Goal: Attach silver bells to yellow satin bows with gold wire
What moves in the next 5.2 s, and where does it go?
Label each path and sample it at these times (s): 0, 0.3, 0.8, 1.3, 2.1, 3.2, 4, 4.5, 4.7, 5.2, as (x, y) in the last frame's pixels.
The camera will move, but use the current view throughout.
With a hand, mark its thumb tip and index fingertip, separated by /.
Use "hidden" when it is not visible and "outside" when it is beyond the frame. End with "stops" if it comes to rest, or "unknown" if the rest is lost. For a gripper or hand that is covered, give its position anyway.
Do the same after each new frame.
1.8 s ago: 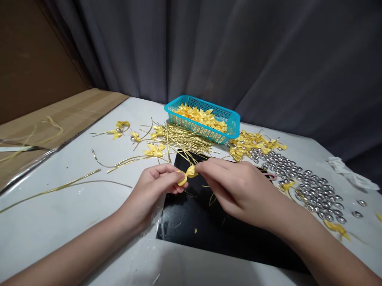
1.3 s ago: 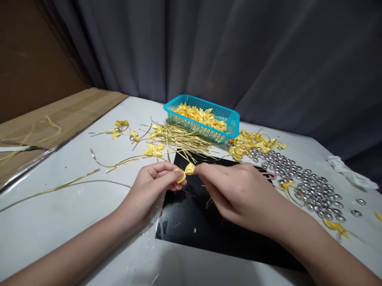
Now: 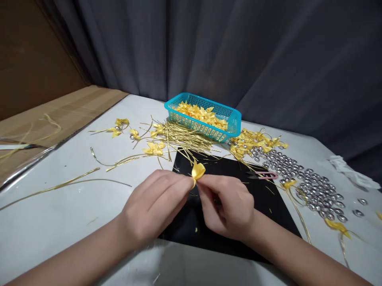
yellow satin bow: (196, 172) (196, 171) (198, 177) (186, 166) (188, 169) (183, 169) (187, 164) (186, 172) (187, 173) (191, 172)
thin gold wire: hidden hidden hidden hidden (204, 191) (203, 198) hidden hidden hidden (196, 203)
left hand: (178, 189)/(196, 187) (174, 193)/(200, 190) (172, 191)/(193, 187) (180, 176)/(184, 173) (186, 169)/(183, 172) (183, 173)/(183, 179) (188, 170)/(186, 160) (184, 176)/(185, 157) (185, 178)/(185, 154) (186, 182)/(182, 168)
right hand: (201, 185)/(194, 184) (197, 182)/(194, 177) (190, 184)/(186, 176) (197, 175)/(192, 169) (209, 176)/(206, 185) (206, 181)/(198, 186) (204, 180)/(200, 190) (201, 188)/(196, 197) (199, 187)/(194, 192) (200, 185)/(197, 183)

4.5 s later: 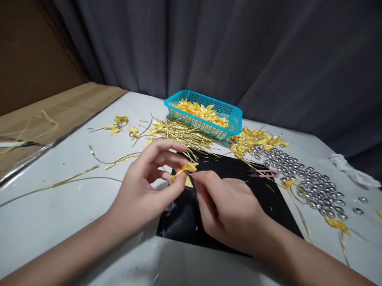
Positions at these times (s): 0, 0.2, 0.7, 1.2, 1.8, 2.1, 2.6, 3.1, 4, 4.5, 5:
yellow satin bow: (187, 170) (188, 171) (192, 169) (199, 177) (207, 181) (211, 184) (167, 147) (193, 171) (190, 169) stops
thin gold wire: hidden hidden (197, 201) (197, 205) (198, 196) (199, 193) (200, 187) (210, 188) stops
left hand: (185, 174)/(186, 154) (185, 176)/(186, 151) (187, 180)/(183, 165) (183, 188)/(200, 187) (178, 197)/(207, 198) (177, 207)/(203, 198) (172, 149)/(170, 150) (192, 167)/(193, 173) (191, 166)/(190, 169) stops
right hand: (202, 186)/(197, 195) (200, 185)/(195, 191) (201, 183)/(199, 181) (202, 191)/(199, 187) (195, 186)/(193, 183) (194, 189)/(196, 189) (211, 168)/(206, 172) (221, 177)/(211, 179) (222, 175)/(221, 191) stops

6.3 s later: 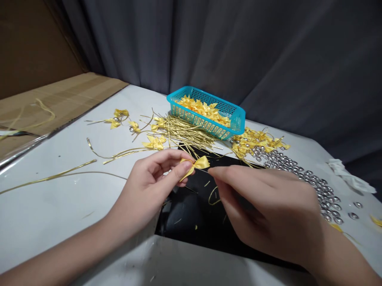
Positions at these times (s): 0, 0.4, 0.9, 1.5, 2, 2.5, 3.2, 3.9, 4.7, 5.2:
yellow satin bow: (196, 165) (195, 165) (196, 165) (194, 165) (195, 164) (205, 187) (202, 175) (198, 171) (200, 181) (199, 179)
thin gold wire: (213, 197) (213, 198) (213, 198) (212, 205) hidden hidden hidden (219, 188) (218, 194) (218, 195)
left hand: (196, 164)/(196, 165) (195, 163)/(196, 165) (194, 164)/(195, 164) (197, 164)/(196, 167) (179, 189)/(204, 188) (202, 212)/(207, 204) (190, 198)/(204, 188) (197, 167)/(195, 170) (201, 179)/(192, 186) (201, 177)/(191, 184)
right hand: (224, 184)/(211, 185) (223, 182)/(216, 190) (224, 181)/(217, 193) (218, 183)/(211, 196) (215, 190)/(198, 182) (215, 201)/(202, 208) (196, 195)/(195, 197) (228, 167)/(219, 171) (236, 186)/(241, 208) (237, 184)/(242, 208)

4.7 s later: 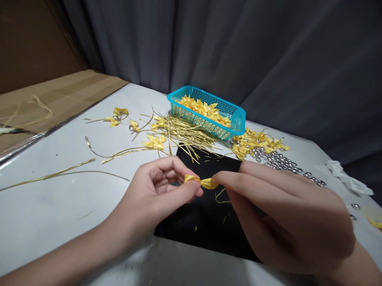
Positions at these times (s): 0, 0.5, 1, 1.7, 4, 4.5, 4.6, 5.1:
yellow satin bow: (201, 182) (201, 180) (201, 180) (199, 178) (207, 175) (212, 182) (211, 181) (208, 181)
thin gold wire: (220, 196) (220, 197) (220, 197) (220, 197) (210, 201) hidden hidden hidden
left hand: (202, 180)/(193, 187) (203, 179)/(193, 186) (204, 179)/(194, 184) (202, 175)/(195, 181) (192, 185)/(207, 175) (196, 205)/(203, 202) (186, 212)/(200, 199) (180, 216)/(204, 192)
right hand: (239, 188)/(244, 211) (240, 186)/(245, 211) (235, 185)/(239, 207) (237, 185)/(237, 205) (217, 187)/(205, 202) (209, 197)/(207, 198) (206, 197)/(206, 195) (203, 199)/(201, 193)

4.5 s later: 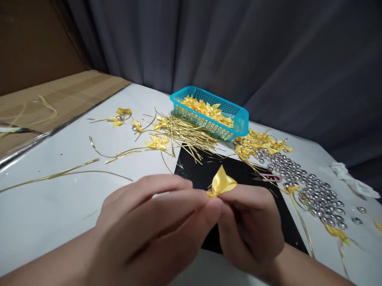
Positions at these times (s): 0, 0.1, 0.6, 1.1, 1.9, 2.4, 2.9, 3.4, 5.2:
yellow satin bow: (220, 184) (218, 183) (215, 183) (215, 180) (205, 171) hidden hidden hidden (199, 192)
thin gold wire: hidden hidden hidden hidden (208, 198) (211, 203) (213, 204) hidden (260, 179)
left hand: (203, 208)/(211, 205) (194, 215)/(208, 202) (187, 219)/(213, 195) unknown
right hand: (215, 199)/(214, 201) (212, 199)/(213, 198) (209, 201)/(207, 195) (207, 198)/(205, 196) (208, 171)/(204, 173) (204, 174)/(206, 182) (206, 176)/(202, 188) (220, 200)/(211, 213) unknown

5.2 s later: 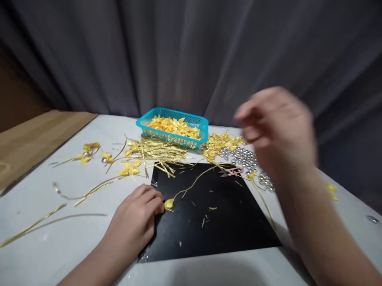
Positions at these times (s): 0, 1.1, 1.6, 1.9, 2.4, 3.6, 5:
thin gold wire: (195, 182) (192, 213) (179, 208) (165, 215) (161, 218) (172, 187) (194, 186)
small silver bell: hidden (227, 150) (192, 154) (167, 185) (159, 193) hidden hidden
left hand: (152, 206)/(163, 214) (164, 190)/(162, 210) (160, 193)/(159, 219) (157, 193)/(155, 218) (154, 193)/(155, 218) (160, 197)/(167, 213) (160, 191)/(151, 207)
right hand: (257, 100)/(238, 113) (228, 150)/(231, 148) (192, 149)/(188, 160) (166, 184)/(168, 192) (152, 201)/(159, 193) (183, 157)/(180, 167) (274, 95)/(243, 108)

